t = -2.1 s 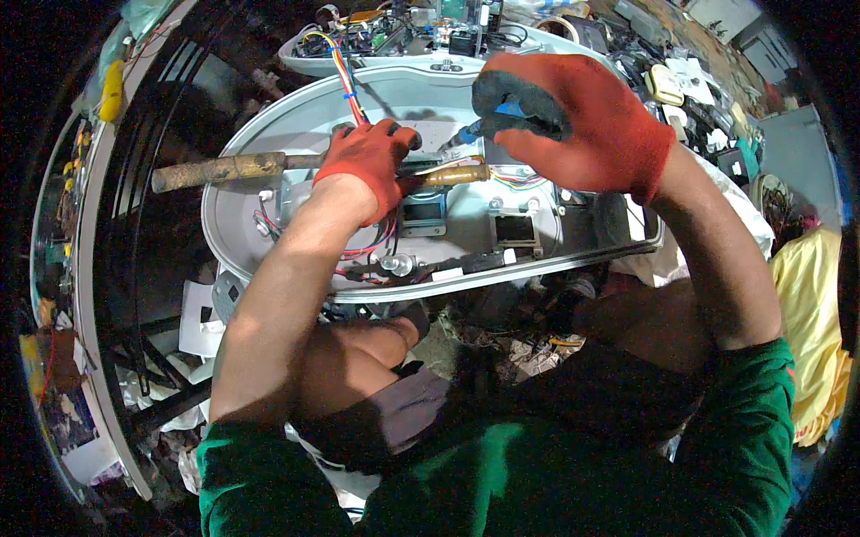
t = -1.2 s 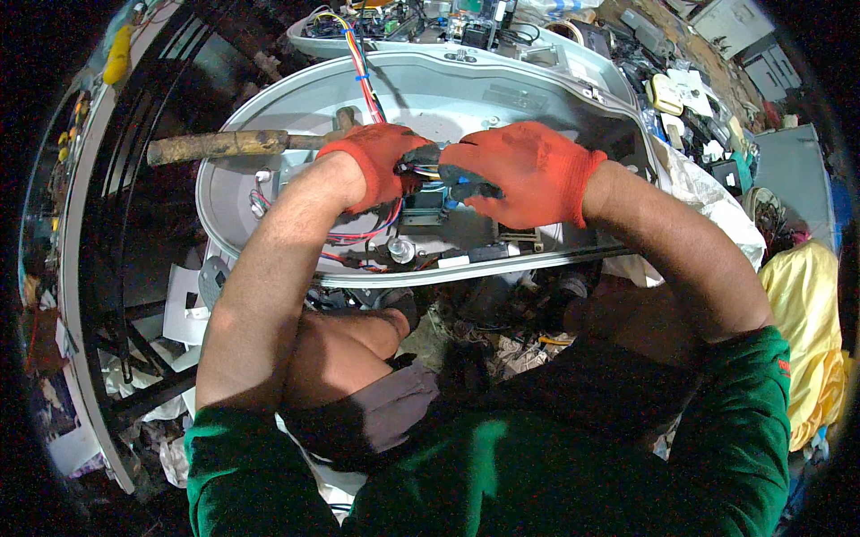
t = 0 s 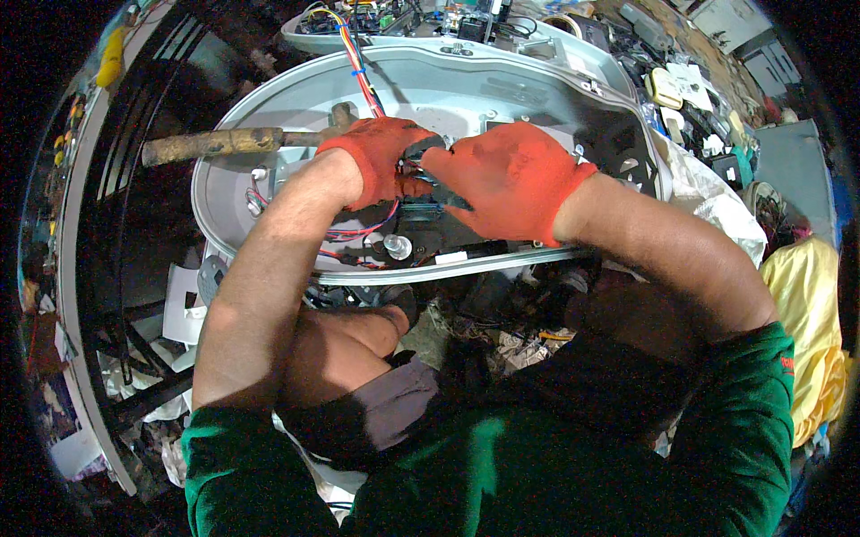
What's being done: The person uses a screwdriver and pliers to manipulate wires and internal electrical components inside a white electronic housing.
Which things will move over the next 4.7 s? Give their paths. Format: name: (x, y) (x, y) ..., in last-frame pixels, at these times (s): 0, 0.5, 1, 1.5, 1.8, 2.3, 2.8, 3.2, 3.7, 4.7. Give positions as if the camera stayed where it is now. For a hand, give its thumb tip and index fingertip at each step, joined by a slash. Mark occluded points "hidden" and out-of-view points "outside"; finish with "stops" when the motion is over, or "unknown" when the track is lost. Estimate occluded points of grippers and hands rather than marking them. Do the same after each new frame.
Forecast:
blue and black screwdriver: (427, 184) (464, 156) (474, 142) (478, 117) (482, 113) (464, 163) (448, 177) (442, 182) (440, 184) hidden
left hand: (420, 189)/(433, 157) (409, 188)/(430, 137) (411, 202)/(428, 152) (406, 156)/(413, 119) (410, 169)/(423, 124) (416, 191)/(425, 158) (427, 198)/(439, 156) (422, 198)/(435, 162) (416, 196)/(439, 152) (394, 210)/(427, 172)
right hand: (462, 209)/(449, 169) (473, 147)/(471, 116) (490, 124)/(494, 113) (502, 98)/(497, 72) (507, 98)/(499, 67) (482, 171)/(464, 135) (472, 186)/(441, 146) (466, 194)/(437, 151) (460, 194)/(436, 152) (441, 222)/(412, 210)

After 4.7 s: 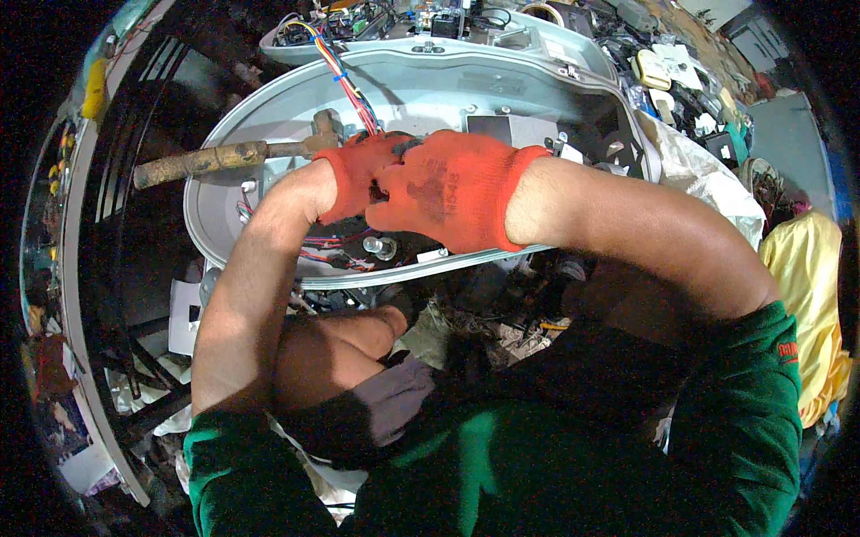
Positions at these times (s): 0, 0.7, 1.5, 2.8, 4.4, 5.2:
blue and black screwdriver: hidden hidden hidden (498, 157) (438, 129) (460, 181)
multicolored wire bundle: (371, 124) (371, 124) (371, 124) (371, 124) (336, 104) (357, 122)
left hand: (380, 212)/(410, 172) (386, 210)/(425, 164) (396, 208)/(427, 162) (404, 220)/(416, 183) (372, 144)/(378, 123) (365, 134)/(360, 110)
right hand: (422, 221)/(393, 210) (417, 199)/(404, 184) (429, 199)/(405, 175) (519, 168)/(470, 128) (437, 149)/(424, 123) (472, 203)/(450, 178)

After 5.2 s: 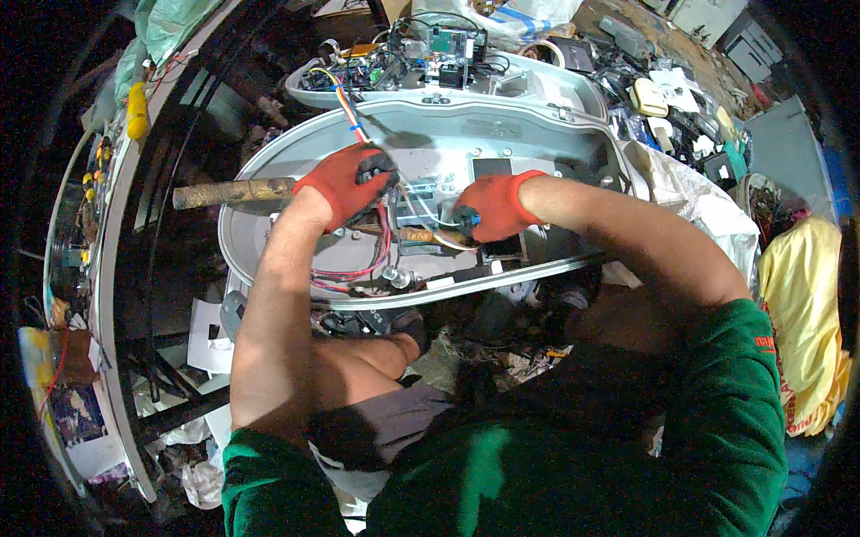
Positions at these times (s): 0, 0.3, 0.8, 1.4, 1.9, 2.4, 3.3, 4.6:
blue and black screwdriver: (470, 217) (509, 162) (488, 175) (456, 197) (497, 122) (489, 181) hidden hidden
wooden-handled screwdriver: (413, 235) (413, 235) (413, 235) (430, 239) (383, 146) (359, 157) (430, 144) (430, 144)
rectangular metal component: (421, 209) (421, 209) (421, 209) (421, 209) (421, 209) (421, 209) (417, 198) (524, 170)
multicolored wire bundle: (380, 164) (410, 162) (432, 161) (417, 159) stops
left hand: (388, 175)/(382, 153) (386, 206)/(382, 172) (410, 212)/(423, 177) (401, 232)/(413, 205) (374, 164)/(360, 134) (349, 168)/(336, 150) (377, 189)/(382, 149) (374, 191)/(377, 161)
right hand: (481, 238)/(462, 214) (507, 186)/(500, 172) (452, 241)/(416, 226) (457, 219)/(431, 196) (492, 141)/(483, 98) (496, 191)/(485, 162) (440, 223)/(436, 173) (556, 194)/(538, 135)

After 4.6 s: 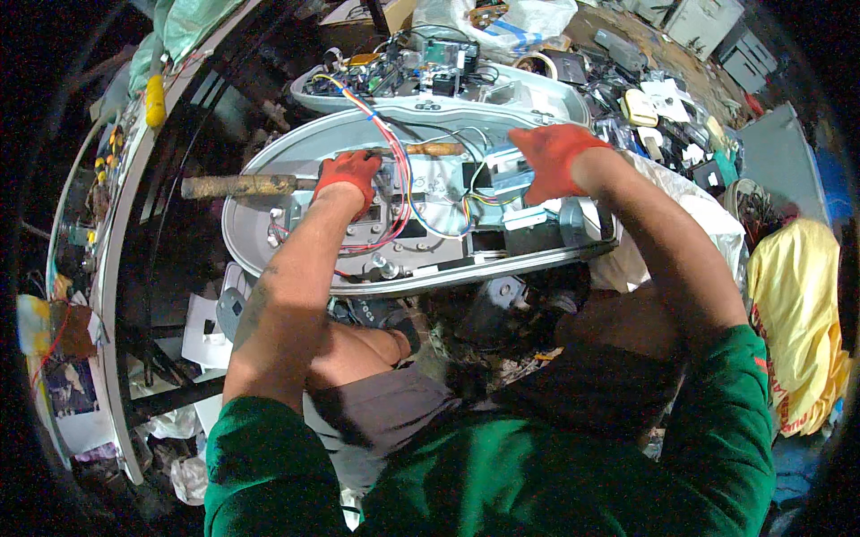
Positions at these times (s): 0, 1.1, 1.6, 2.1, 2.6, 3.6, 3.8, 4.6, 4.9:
blue and black screwdriver: hidden hidden (472, 134) hidden hidden (426, 172) (441, 186) (423, 180) (430, 182)
rectangular metal component: (508, 172) (441, 141) (263, 156) hidden hidden hidden hidden hidden hidden
left hand: (368, 192)/(371, 164) (402, 155)/(416, 151) (266, 159)/(252, 149) (107, 147)/(104, 123) (246, 128)/(242, 109) (402, 185)/(401, 179) (398, 184)/(399, 177) (404, 163)/(391, 146) (403, 161)/(395, 145)
right hand: (539, 194)/(522, 139) (474, 193)/(477, 86) (456, 181)/(456, 77) (502, 174)/(489, 150) (511, 180)/(505, 155) (456, 185)/(436, 175) (452, 180)/(442, 177) (434, 188)/(428, 177) (442, 188)/(432, 170)

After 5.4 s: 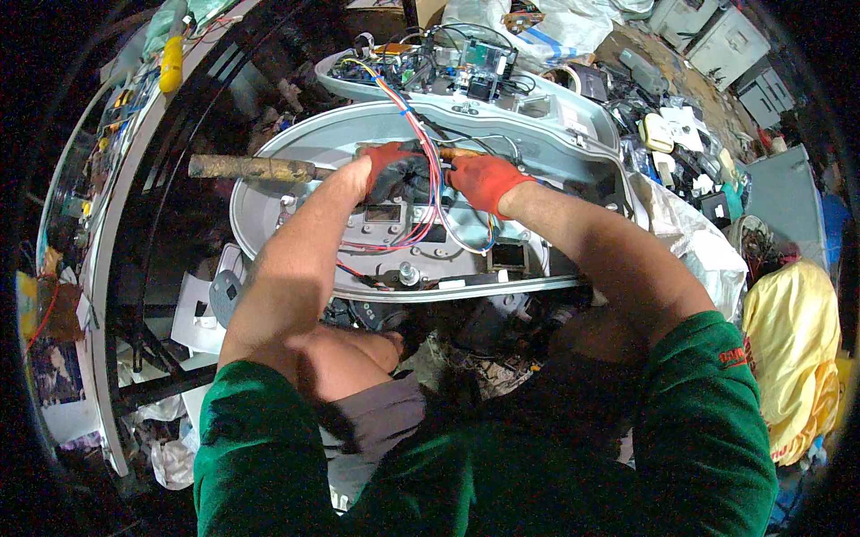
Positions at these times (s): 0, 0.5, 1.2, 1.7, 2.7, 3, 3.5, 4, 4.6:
left hand: (429, 160)/(432, 167) (426, 156)/(438, 165) (432, 153)/(440, 166) (424, 156)/(425, 165) (411, 187)/(413, 174) (402, 196)/(408, 181) (436, 159)/(443, 168) (439, 146)/(457, 156) (422, 149)/(418, 150)
right hand: (463, 185)/(458, 181) (451, 172)/(449, 157) (460, 168)/(452, 159) (458, 194)/(455, 184) (454, 180)/(454, 175) (466, 178)/(460, 163) (444, 167)/(445, 146) (438, 164)/(440, 148) (477, 185)/(475, 171)

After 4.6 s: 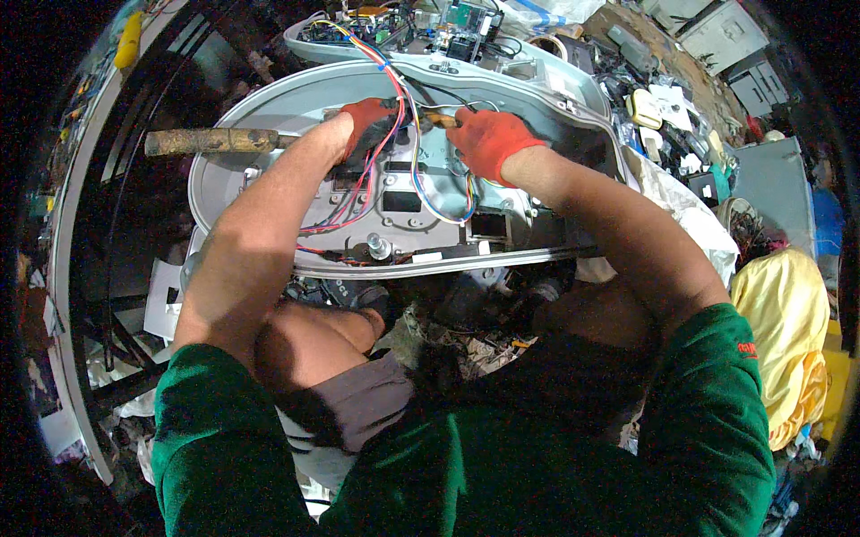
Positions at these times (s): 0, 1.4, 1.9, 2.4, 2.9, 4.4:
multicolored wire bundle: (406, 107) (387, 88) (382, 97) (398, 122) stops
left hand: (406, 113)/(402, 114) (390, 90)/(403, 116) (384, 108)/(358, 98) (380, 149)/(364, 127) (370, 159)/(373, 142) (357, 124)/(357, 111)
right hand: (464, 151)/(462, 137) (459, 156)/(459, 151) (422, 166)/(407, 157) (454, 168)/(433, 153) (453, 164)/(419, 155) (430, 160)/(426, 149)

